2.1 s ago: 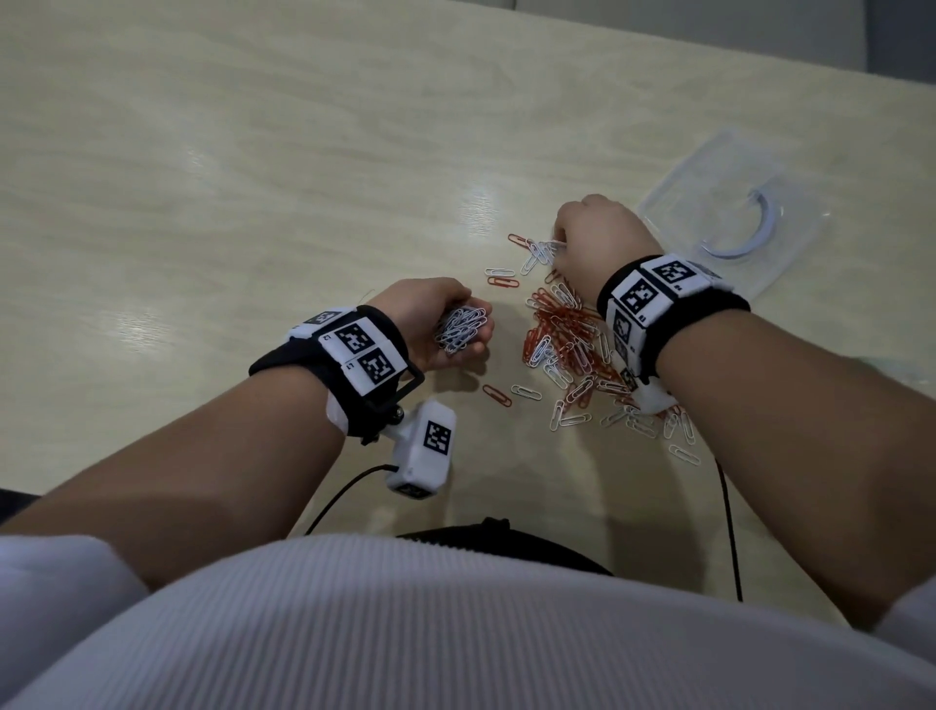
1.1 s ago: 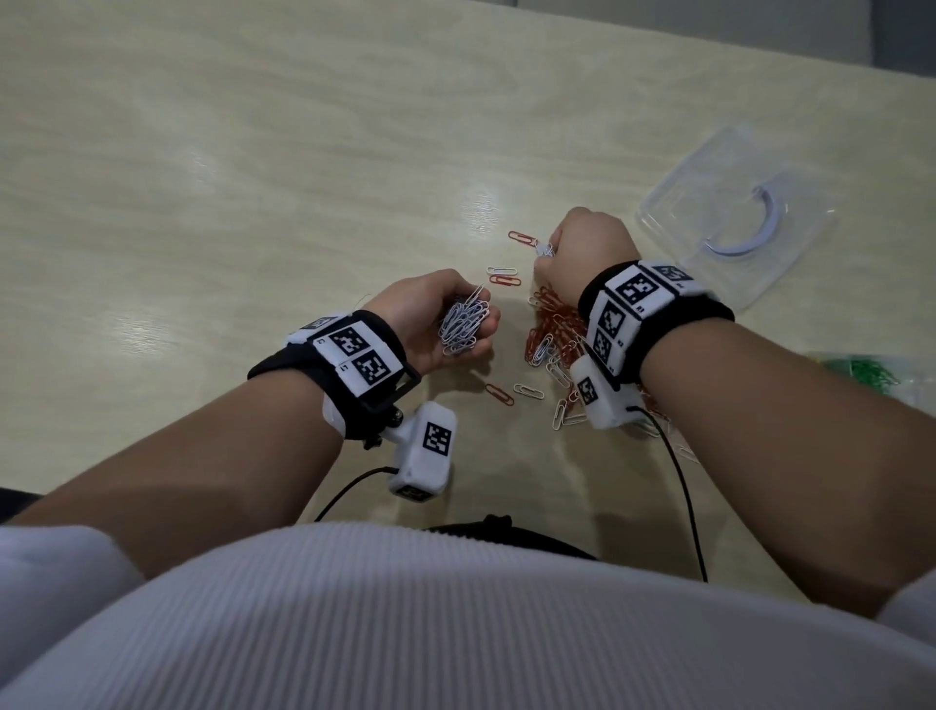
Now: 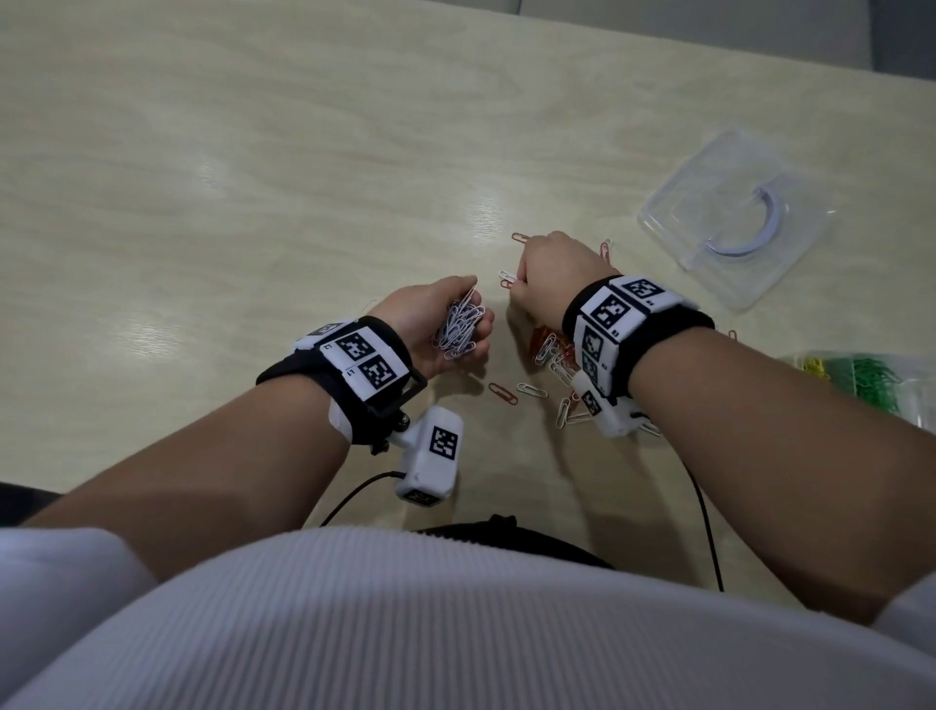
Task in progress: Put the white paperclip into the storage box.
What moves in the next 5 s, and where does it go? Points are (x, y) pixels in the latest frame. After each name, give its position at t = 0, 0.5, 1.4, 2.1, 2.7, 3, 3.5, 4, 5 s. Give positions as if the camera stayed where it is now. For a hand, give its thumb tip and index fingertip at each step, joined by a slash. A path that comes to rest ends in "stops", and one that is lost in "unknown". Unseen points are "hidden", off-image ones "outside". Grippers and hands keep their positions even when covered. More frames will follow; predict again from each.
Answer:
bunch of white paperclips: (459, 325) (470, 335) (497, 334) (498, 337) (494, 340) (502, 343) (514, 342) (503, 350) (505, 351)
left hand: (473, 281)/(476, 300) (478, 295)/(499, 315) (506, 294)/(531, 314) (508, 299)/(530, 317) (502, 301)/(525, 321) (511, 306)/(534, 326) (525, 305)/(551, 324) (514, 312)/(538, 332) (513, 313)/(540, 335)
right hand: (523, 276)/(529, 281) (532, 281)/(533, 271) (639, 276)/(651, 281) (650, 266)/(644, 255) (610, 263)/(601, 260) (606, 276)/(615, 261) (548, 295)/(540, 286) (593, 267)/(586, 262) (585, 293)/(583, 297)

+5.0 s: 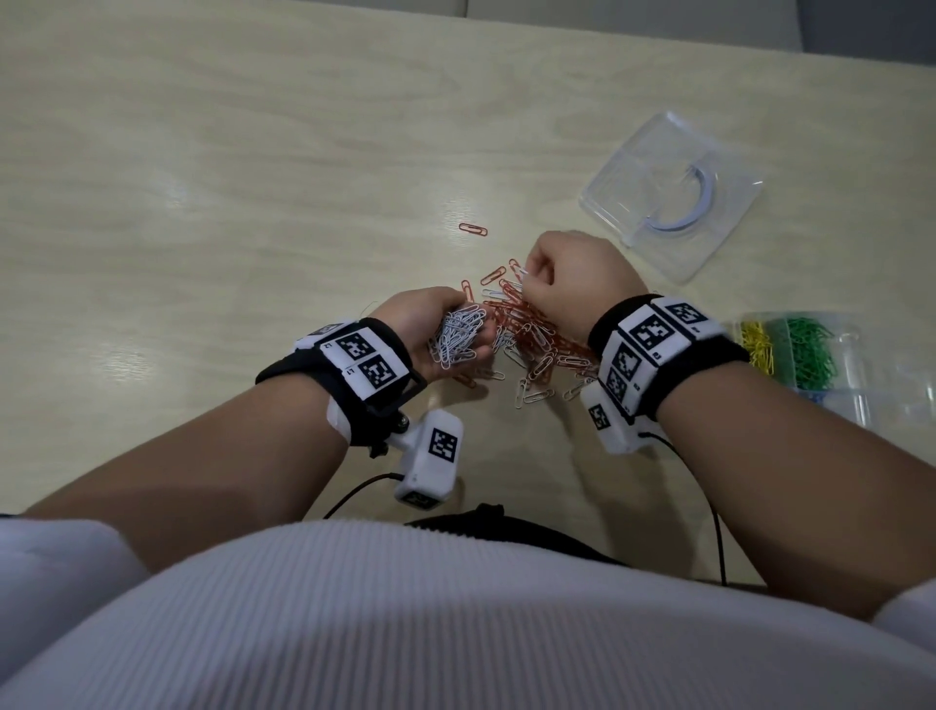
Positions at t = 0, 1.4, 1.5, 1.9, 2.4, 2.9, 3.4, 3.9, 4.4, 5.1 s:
left hand: (463, 299)/(490, 316) (462, 295)/(487, 308) (470, 300)/(490, 309) (454, 302)/(478, 319) (467, 299)/(489, 313) (464, 303)/(487, 322) (461, 301)/(483, 320) (463, 303)/(488, 321) (464, 309)/(492, 329) (475, 314)/(495, 329)
right hand: (531, 273)/(530, 278) (480, 291)/(480, 291) (467, 299)/(456, 305) (485, 280)/(490, 276) (486, 273)/(476, 278) (524, 281)/(538, 270) (552, 238)/(544, 238) (526, 296)/(534, 293) (530, 286)/(531, 280) (491, 327)/(482, 324)

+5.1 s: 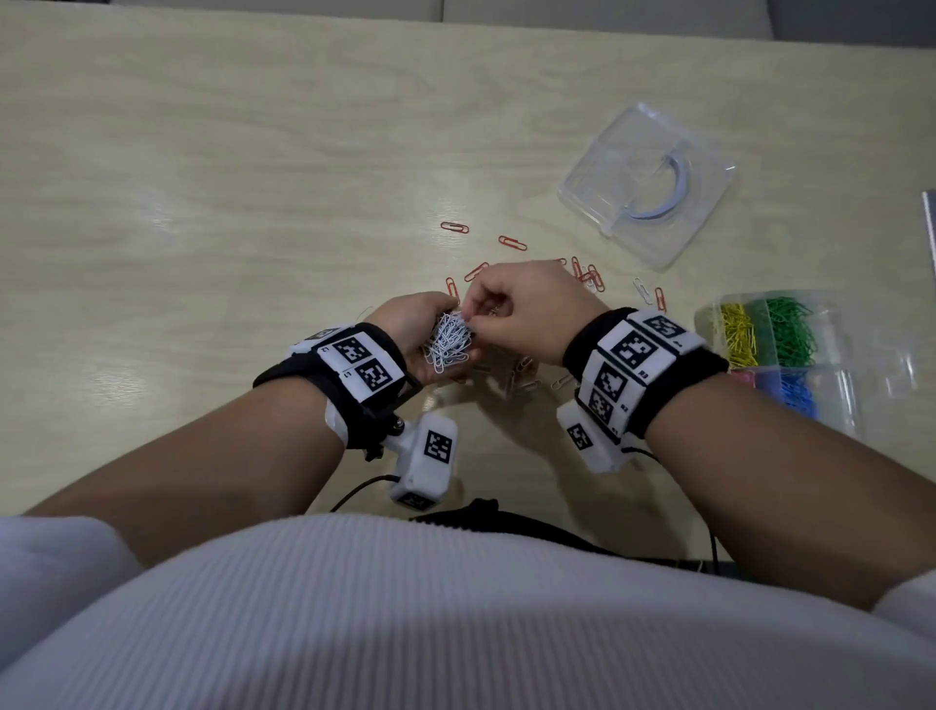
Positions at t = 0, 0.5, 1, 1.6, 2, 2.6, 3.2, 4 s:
bunch of white paperclips: (448, 340) (461, 338) (477, 335) (521, 338) (533, 337) (540, 335) (675, 326) (861, 377)
left hand: (460, 309)/(480, 323) (470, 304)/(492, 318) (485, 300)/(512, 316) (531, 302)/(555, 318) (543, 302)/(572, 316) (550, 302)/(576, 315) (687, 293)/(728, 310) (877, 333)/(920, 365)
right hand: (476, 320)/(466, 318) (570, 282)/(571, 274) (520, 287)/(521, 291) (635, 282)/(621, 281) (614, 272)/(615, 266) (597, 299)/(609, 300) (836, 263)/(826, 272) (878, 370)/(869, 386)

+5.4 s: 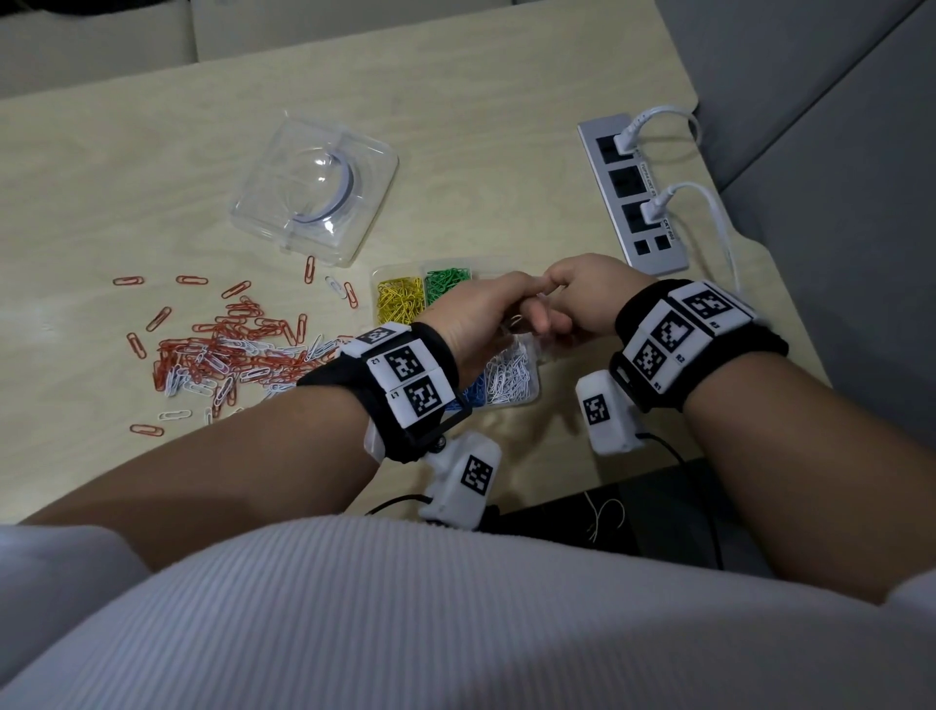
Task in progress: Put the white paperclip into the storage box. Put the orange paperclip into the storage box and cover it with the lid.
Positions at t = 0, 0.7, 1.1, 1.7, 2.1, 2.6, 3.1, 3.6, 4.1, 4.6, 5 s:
small bunch of white paperclips: hidden hidden hidden hidden hidden hidden (203, 380) (194, 389) (166, 395) (160, 389) (164, 381)
left hand: (544, 282)/(542, 326) (524, 278)/(535, 309) (345, 256)/(359, 259) (257, 326)/(263, 327) (237, 343)/(246, 342) (214, 317)/(236, 335) (216, 338)/(235, 356) (205, 348)/(210, 363) (175, 352)/(182, 367) (164, 349)/(181, 364) (167, 343)/(182, 355)
right hand: (537, 298)/(533, 310) (541, 289)/(537, 300) (374, 309)/(373, 308) (367, 306)/(359, 319) (337, 302)/(344, 292) (200, 348)/(228, 353) (316, 337)/(323, 335) (249, 332)/(257, 337) (232, 345)/(251, 333) (221, 323)/(235, 319) (202, 322)/(198, 327)

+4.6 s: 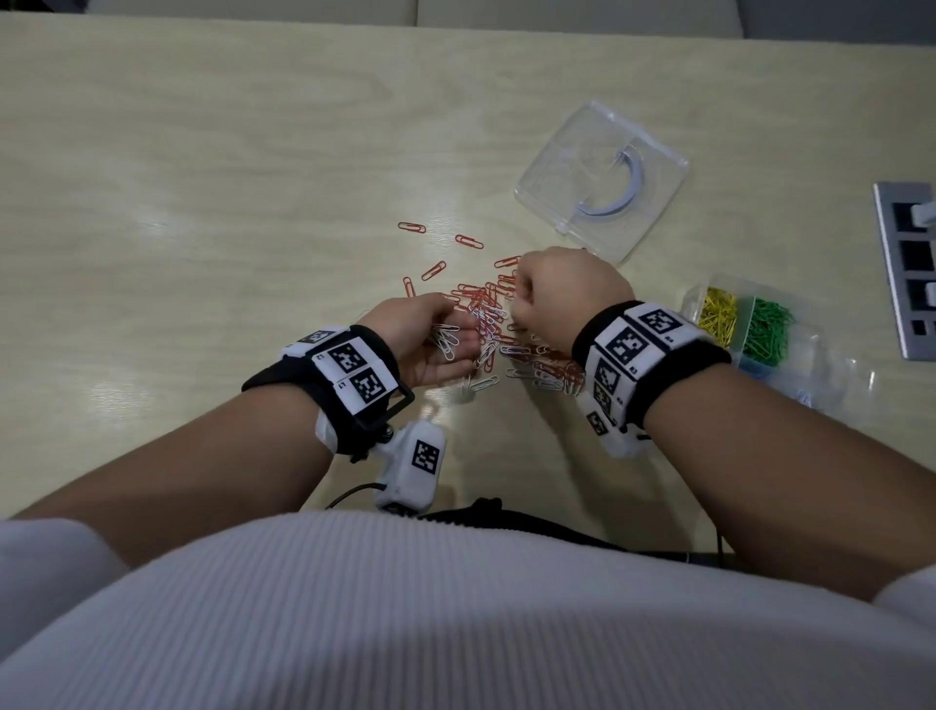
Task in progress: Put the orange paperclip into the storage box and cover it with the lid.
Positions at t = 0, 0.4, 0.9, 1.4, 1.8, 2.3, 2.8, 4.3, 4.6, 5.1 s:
small bunch of white paperclips: (446, 341) (451, 335) (445, 342) (429, 341) (441, 335) (419, 344) (416, 343) (378, 356) stops
left hand: (455, 304)/(478, 324) (459, 300)/(481, 316) (470, 302)/(478, 316) (449, 302)/(457, 321) (445, 291)/(468, 314) (429, 306)/(446, 320) (426, 307)/(443, 321) (389, 315)/(401, 330) (390, 316)/(405, 332) (390, 316)/(407, 334)
right hand: (516, 294)/(522, 293) (505, 290)/(491, 292) (499, 288)/(488, 288) (505, 306)/(503, 305) (479, 309)/(479, 310) (508, 302)/(496, 300) (524, 298)/(522, 285) (456, 333)/(455, 319) (457, 330)/(456, 314) (450, 336)/(449, 325)

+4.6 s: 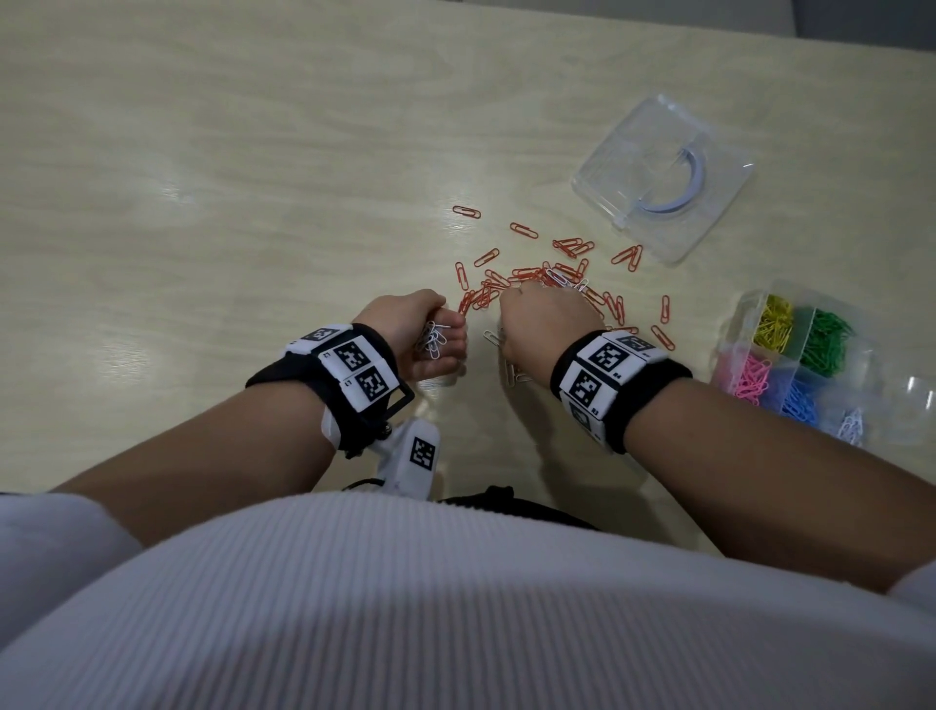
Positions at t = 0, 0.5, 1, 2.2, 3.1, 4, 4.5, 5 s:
small bunch of white paperclips: (434, 340) (436, 341) (442, 343) (445, 346) (462, 352) (487, 357) (469, 353) (482, 348)
left hand: (444, 300)/(460, 318) (445, 300)/(464, 319) (451, 299)/(474, 328) (456, 304)/(478, 329) (476, 314)/(499, 341) (505, 327)/(518, 347) (481, 316)/(506, 343) (495, 310)/(515, 335)
right hand: (509, 319)/(507, 303) (502, 325)/(500, 314) (491, 335)/(503, 327) (527, 326)/(516, 333) (579, 336)/(558, 330) (513, 338)/(510, 340) (535, 338)/(543, 327) (537, 308)/(520, 304)

